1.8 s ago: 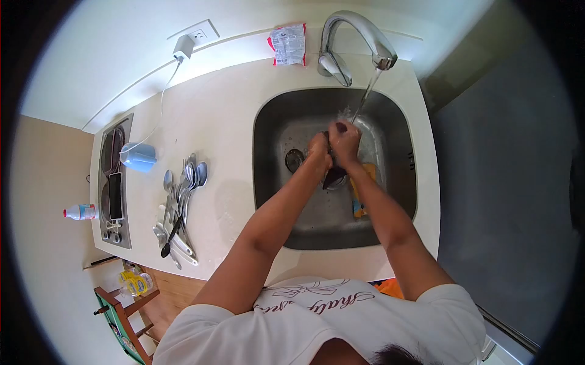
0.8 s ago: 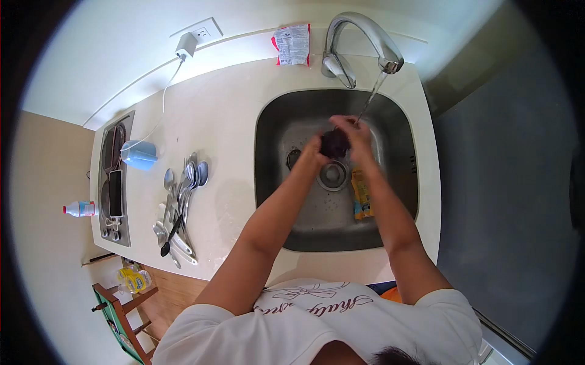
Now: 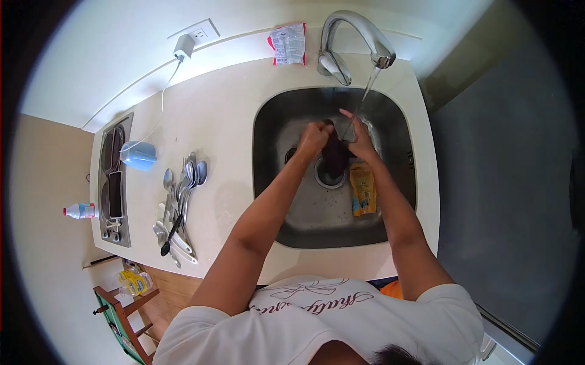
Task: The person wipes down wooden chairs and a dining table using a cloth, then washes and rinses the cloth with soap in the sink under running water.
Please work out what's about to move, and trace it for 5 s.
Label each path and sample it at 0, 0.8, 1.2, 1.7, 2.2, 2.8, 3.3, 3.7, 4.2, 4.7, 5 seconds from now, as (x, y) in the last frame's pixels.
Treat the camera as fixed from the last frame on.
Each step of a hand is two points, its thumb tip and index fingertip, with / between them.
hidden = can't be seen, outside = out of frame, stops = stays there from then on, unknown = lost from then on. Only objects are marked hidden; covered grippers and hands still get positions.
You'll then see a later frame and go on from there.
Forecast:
dark maroon cloth: (335, 151) (337, 151) (342, 153) (333, 142) (327, 142) (336, 140) (335, 155) (334, 152) (339, 147) (316, 140) (331, 164)
left hand: (328, 119)/(330, 124) (331, 131)/(336, 131) (347, 119)/(352, 126) (320, 119)/(334, 125) (328, 131)/(334, 134) (315, 113)/(321, 117) (323, 132)/(329, 136) (320, 139)/(326, 139) (327, 125)/(329, 131) (315, 121)/(324, 123) (320, 132)/(325, 134)
right hand: (348, 137)/(342, 110) (338, 119)/(339, 122) (350, 105)/(338, 117) (342, 112)/(341, 111) (321, 129)/(324, 132) (347, 147)/(345, 132) (330, 122)/(333, 126) (334, 117)/(337, 126) (345, 143)/(338, 121) (307, 130)/(308, 126) (321, 123)/(324, 123)

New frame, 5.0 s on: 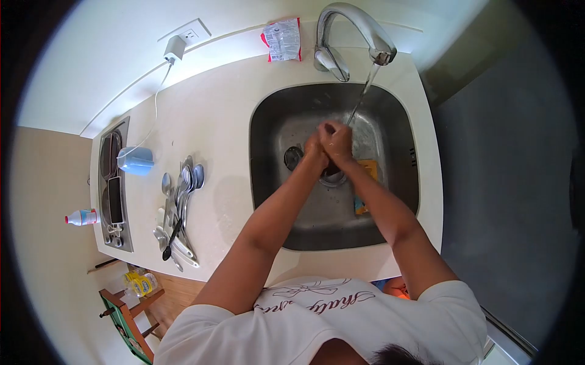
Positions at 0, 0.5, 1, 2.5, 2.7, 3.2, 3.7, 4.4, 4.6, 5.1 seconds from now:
dark maroon cloth: (331, 162) (333, 141) (319, 139) (334, 153) (332, 147) (337, 139) (332, 145) (334, 141) (329, 131) (328, 133)
left hand: (318, 129)/(325, 131) (326, 142)/(328, 147) (326, 120)/(329, 128) (326, 125)/(334, 128) (327, 126)/(337, 130) (327, 125)/(333, 125) (325, 122)/(332, 124) (338, 116)/(341, 116) (317, 112)/(329, 117) (322, 125)/(328, 126)
right hand: (319, 121)/(322, 121) (347, 146)/(345, 125) (302, 136)/(303, 132) (330, 111)/(332, 120) (335, 118)/(336, 129) (351, 159)/(348, 133) (322, 119)/(326, 121) (345, 135)/(342, 123) (348, 106)/(340, 101) (316, 123)/(320, 125)

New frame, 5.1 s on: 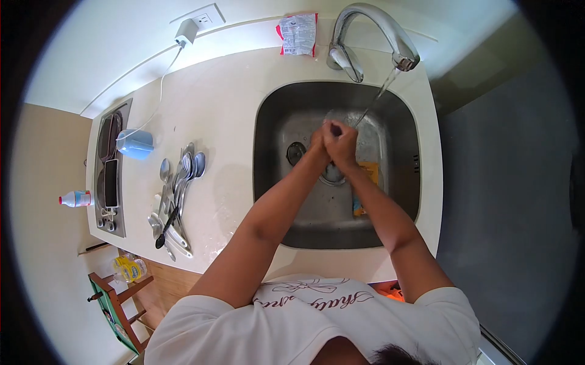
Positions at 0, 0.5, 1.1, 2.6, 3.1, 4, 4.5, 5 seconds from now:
dark maroon cloth: (335, 131) (341, 148) (352, 133) (350, 139) (358, 138) (361, 146) (348, 144) (355, 143)
left hand: (329, 123)/(335, 125) (332, 128)/(343, 130) (333, 113)/(346, 115) (362, 164)/(362, 161) (343, 103)/(338, 98) (362, 123)/(361, 117) (358, 121)/(361, 109) (367, 121)/(364, 113)
right hand: (325, 121)/(328, 123) (341, 110)/(344, 119) (366, 107)/(358, 114) (328, 112)/(338, 119) (368, 102)/(364, 104) (351, 48)/(343, 65) (350, 47)/(342, 64) (348, 57)/(345, 68)

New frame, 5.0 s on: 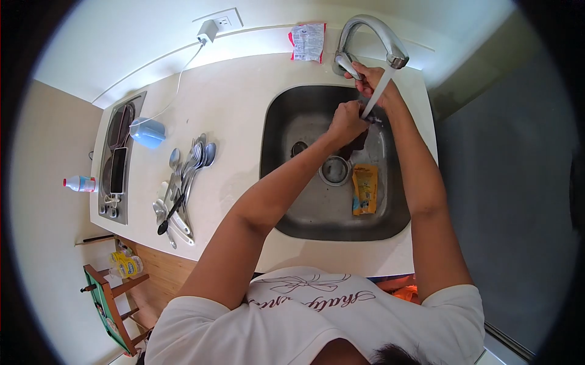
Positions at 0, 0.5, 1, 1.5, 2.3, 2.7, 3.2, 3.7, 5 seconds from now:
dark maroon cloth: (356, 141) (339, 124) (315, 147) (321, 156) (314, 167) (321, 172) (328, 179) hidden (318, 160)
left hand: (367, 120)/(365, 113) (338, 113)/(333, 98) (310, 160)/(300, 142) (313, 164)/(319, 156) (299, 143)/(301, 136) (340, 168)/(340, 163) (336, 202)/(339, 194) (336, 187)/(334, 184) (328, 173)/(310, 151)
right hand: (352, 61)/(349, 72) (334, 146)/(332, 137) (320, 156)/(310, 127) (322, 132)/(317, 120) (325, 137)/(317, 144) (310, 121)/(304, 127) (302, 169)/(300, 174) (303, 156)/(300, 161) (313, 131)/(314, 128)

